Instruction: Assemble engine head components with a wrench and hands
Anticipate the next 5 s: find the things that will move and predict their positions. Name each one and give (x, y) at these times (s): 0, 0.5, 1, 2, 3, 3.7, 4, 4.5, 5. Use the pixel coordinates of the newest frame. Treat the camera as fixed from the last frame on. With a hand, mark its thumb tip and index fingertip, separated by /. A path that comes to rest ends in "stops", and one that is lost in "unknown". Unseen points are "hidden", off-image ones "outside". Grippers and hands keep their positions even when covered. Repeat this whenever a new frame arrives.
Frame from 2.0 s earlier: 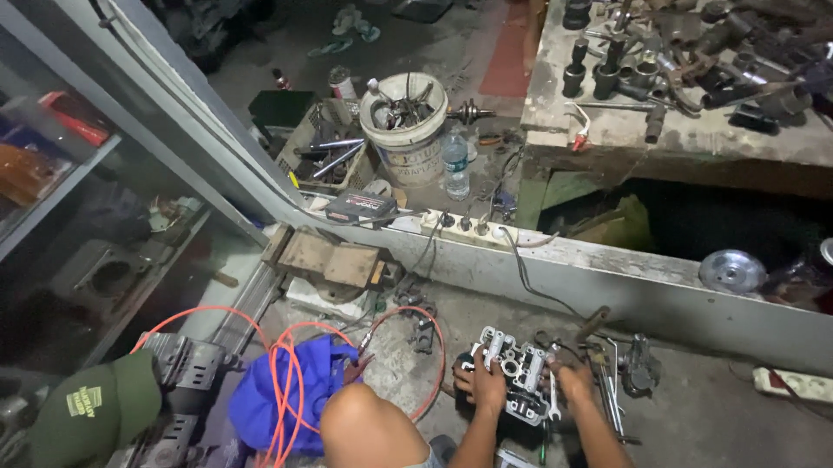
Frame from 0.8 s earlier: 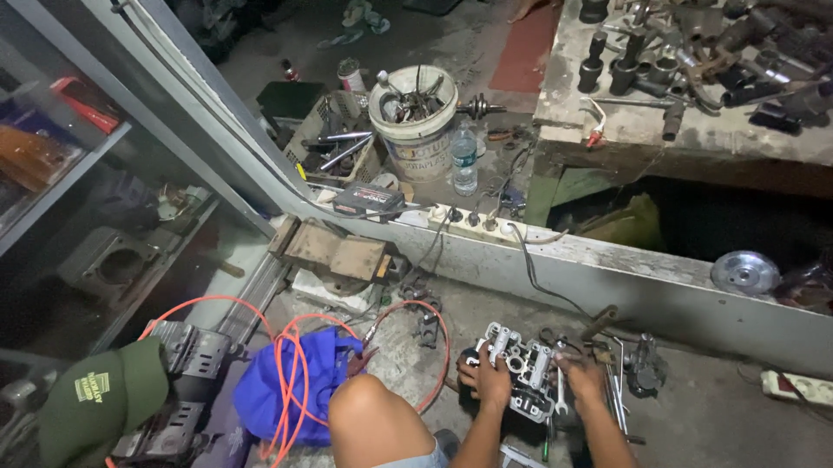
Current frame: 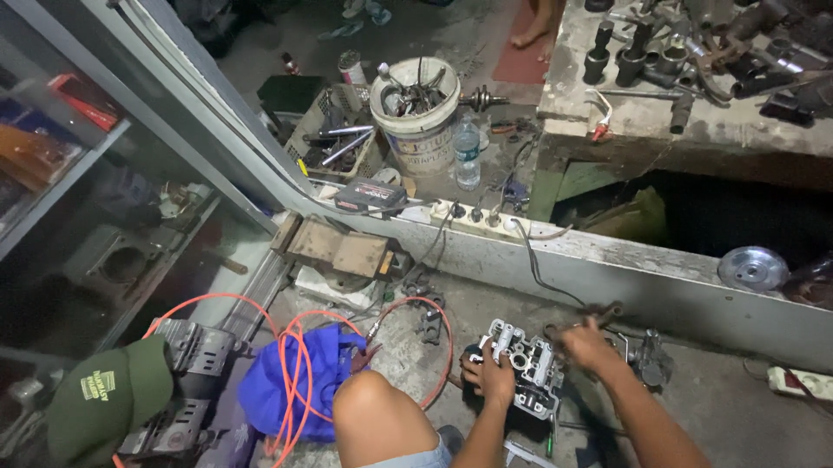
silver combination wrench: (562, 341) (572, 385) (576, 350) (565, 378) (560, 378) (575, 343) (554, 329) (557, 381) (575, 343)
right hand: (552, 357)/(565, 365) (557, 352)/(563, 353) (560, 355)/(567, 352) (564, 354)/(572, 363) (556, 344)/(563, 345) (560, 349)/(559, 343) (559, 339)/(564, 346) (558, 352)/(564, 351) (555, 346)/(565, 346)

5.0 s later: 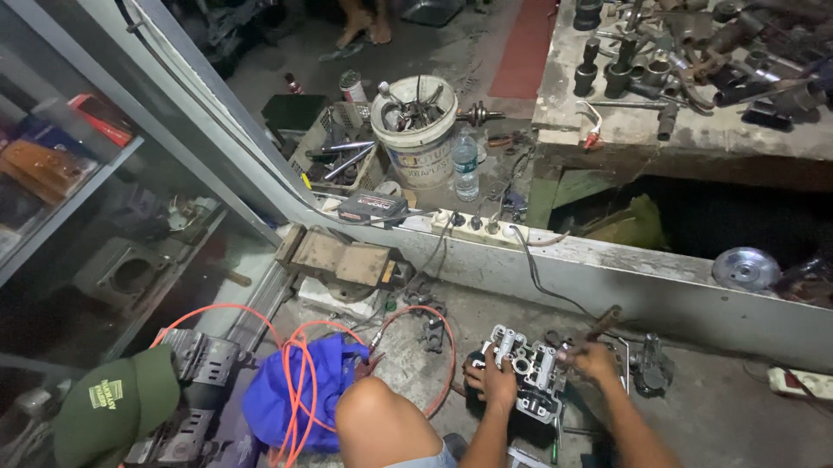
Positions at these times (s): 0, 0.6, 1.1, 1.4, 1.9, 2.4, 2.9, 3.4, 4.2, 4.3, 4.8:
silver combination wrench: (577, 352) (574, 388) (566, 389) (574, 352) (574, 384) (568, 387) (559, 387) (579, 362) (570, 390) (569, 391) (564, 386)
right hand: (557, 355)/(567, 355) (562, 356)/(571, 358) (560, 354)/(564, 362) (563, 356)/(574, 353) (568, 360)/(571, 354) (561, 360)/(569, 353) (559, 353)/(576, 366) (561, 357)/(572, 357) (561, 357)/(573, 338) (559, 363)/(567, 359) (557, 360)/(567, 360)

